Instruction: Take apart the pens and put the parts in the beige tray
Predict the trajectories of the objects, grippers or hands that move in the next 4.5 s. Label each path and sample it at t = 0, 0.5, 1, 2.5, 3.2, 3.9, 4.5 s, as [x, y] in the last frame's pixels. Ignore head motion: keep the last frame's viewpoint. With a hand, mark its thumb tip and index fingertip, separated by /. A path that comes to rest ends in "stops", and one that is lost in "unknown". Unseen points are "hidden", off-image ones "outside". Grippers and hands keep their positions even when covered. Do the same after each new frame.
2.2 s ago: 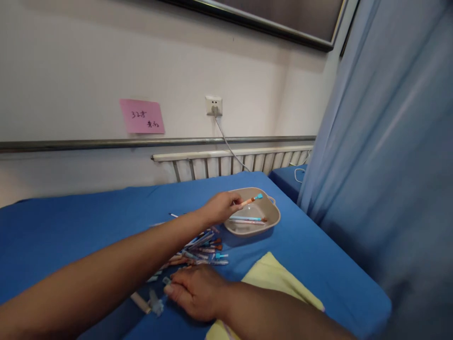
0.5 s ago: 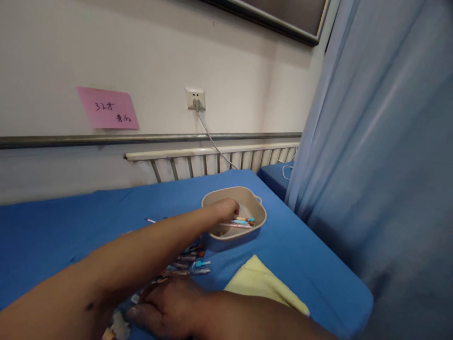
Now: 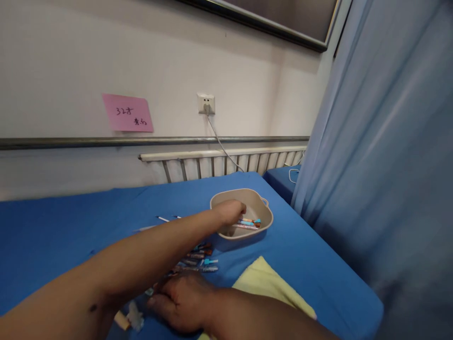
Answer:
peach pen barrel: [122, 320] [122, 320] [122, 320] [115, 339] [97, 313] [97, 313] [102, 309]
left hand: [241, 216]/[244, 215] [149, 257]/[157, 251] [95, 324]/[111, 319] outside [92, 313]/[97, 313] [94, 317]/[109, 308] [99, 315]/[109, 308]
right hand: [148, 306]/[153, 309] [182, 259]/[184, 276] [147, 295]/[152, 300] [170, 277]/[167, 267] [176, 275]/[177, 275] [158, 285]/[155, 286] [163, 287]/[161, 290]

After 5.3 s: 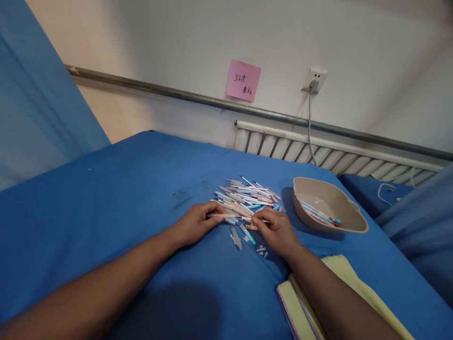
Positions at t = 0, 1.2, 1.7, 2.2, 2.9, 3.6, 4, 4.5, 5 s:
peach pen barrel: [219, 216] [226, 227] [206, 194] [207, 195] [212, 203] [215, 207] stops
white pen refill: hidden hidden hidden [247, 209] [245, 212] [239, 215] [237, 215] [238, 211] [239, 211]
left hand: [224, 218]/[226, 219] [230, 227]/[230, 232] [208, 200]/[208, 199] [219, 201]/[216, 205] [225, 208]/[222, 212] [227, 213]/[223, 216] [228, 214]/[225, 216] [221, 206]/[225, 202] [221, 207]/[220, 216]
right hand: [256, 219]/[252, 223] [254, 215]/[255, 220] [262, 208]/[262, 213] [261, 208]/[260, 211] [259, 210]/[259, 213] [251, 215]/[252, 216] [248, 218]/[247, 220] [255, 214]/[253, 217] [256, 214]/[253, 217]

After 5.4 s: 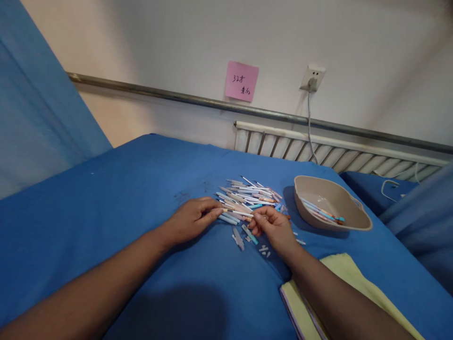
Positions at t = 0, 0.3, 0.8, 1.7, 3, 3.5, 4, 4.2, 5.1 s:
peach pen barrel: [217, 210] [219, 216] [233, 237] [224, 224] [230, 218] [230, 222] [224, 227] [224, 229] [229, 229]
white pen refill: [239, 213] [238, 217] [242, 233] [233, 202] [239, 208] [242, 217] [240, 226] [239, 228] hidden
turquoise pen upper barrel: [251, 235] [251, 235] [251, 235] [251, 235] [256, 215] [255, 219] [253, 227] [254, 228] [251, 230]
left hand: [223, 212]/[228, 213] [227, 218]/[228, 222] [245, 239]/[238, 247] [233, 213]/[236, 219] [236, 219]/[233, 225] [237, 226]/[234, 230] [236, 232]/[236, 235] [237, 232]/[236, 239] [236, 223]/[232, 239]
right hand: [254, 214]/[252, 217] [255, 217]/[251, 217] [236, 255]/[235, 214] [267, 212]/[265, 213] [255, 220]/[251, 216] [255, 224]/[246, 216] [250, 234]/[247, 219] [252, 234]/[249, 228] [249, 234]/[246, 232]

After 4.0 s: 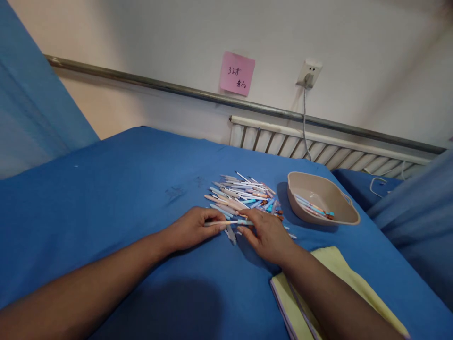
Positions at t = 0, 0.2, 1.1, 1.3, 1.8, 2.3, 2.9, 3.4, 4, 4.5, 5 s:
peach pen barrel: [215, 223] [215, 225] [220, 225] [216, 223] [222, 225] [223, 230] [222, 213] [221, 213] [222, 212] [227, 217] [231, 226]
turquoise pen upper barrel: [245, 223] [246, 223] [242, 225] [241, 225] [242, 225] [243, 227] [234, 202] [232, 202] [233, 202] [237, 210] [243, 221]
small clear pen plunger: hidden hidden hidden hidden hidden hidden hidden [258, 240] [255, 241] [258, 215] [256, 215]
left hand: [228, 227]/[227, 231] [229, 228]/[227, 234] [228, 219]/[223, 235] [229, 227]/[227, 214] [229, 218]/[225, 228] [231, 237]/[231, 239] [228, 217]/[230, 214] [227, 213]/[228, 217] [228, 216]/[227, 220] [231, 221]/[232, 225] [236, 229]/[235, 237]
right hand: [242, 230]/[239, 215] [244, 230]/[241, 224] [240, 229]/[238, 227] [241, 228]/[238, 226] [242, 229]/[238, 226] [238, 232]/[239, 215] [267, 219]/[265, 221] [269, 232]/[264, 228] [260, 243]/[257, 241] [258, 214]/[260, 215] [260, 213]/[260, 214]

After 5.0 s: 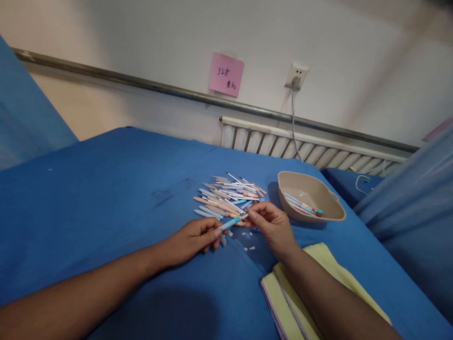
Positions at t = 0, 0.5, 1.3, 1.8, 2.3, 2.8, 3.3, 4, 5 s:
peach pen barrel: [220, 229] [220, 230] [217, 225] [218, 224] [220, 227] [219, 228] [219, 233] [211, 237] [310, 185]
turquoise pen upper barrel: [231, 223] [232, 225] [227, 219] [228, 218] [231, 221] [231, 222] [232, 227] [227, 211] [324, 184]
small purple pen top: hidden hidden hidden [251, 215] [249, 212] [244, 217] [243, 223] [234, 199] [335, 182]
left hand: [225, 232]/[225, 240] [225, 234]/[225, 243] [224, 229]/[225, 234] [223, 230]/[223, 234] [226, 233]/[223, 239] [225, 234]/[225, 239] [225, 235]/[225, 245] [227, 220]/[228, 224] [311, 189]/[309, 188]
right hand: [248, 214]/[249, 215] [246, 217]/[247, 219] [258, 227]/[254, 228] [251, 220]/[249, 216] [253, 212]/[253, 207] [247, 218]/[248, 213] [243, 225]/[242, 223] [263, 201]/[249, 206] [247, 201]/[241, 204]

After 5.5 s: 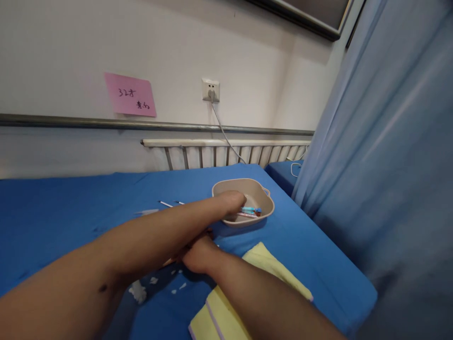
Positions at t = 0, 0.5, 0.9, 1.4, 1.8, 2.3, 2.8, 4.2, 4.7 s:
peach pen barrel: [245, 209] [234, 218] stops
turquoise pen upper barrel: [253, 210] [251, 219] stops
pale blue pen barrel: hidden hidden [111, 287] [111, 287] [111, 287] [83, 295] [82, 280] [85, 274] [90, 277]
left hand: [240, 212]/[239, 211] [216, 205]/[219, 204] [95, 266]/[103, 262] [104, 288]/[115, 284] [114, 296]/[125, 286] [88, 297]/[92, 295] [92, 280]/[103, 273] [95, 273]/[102, 269] [98, 278]/[108, 270]
right hand: [173, 246]/[166, 239] [179, 237]/[174, 243] [182, 241]/[184, 245] [175, 260]/[176, 264] [176, 264]/[173, 265] [155, 287]/[144, 276] [160, 279]/[153, 279] [158, 269]/[158, 268] [164, 254]/[166, 254]

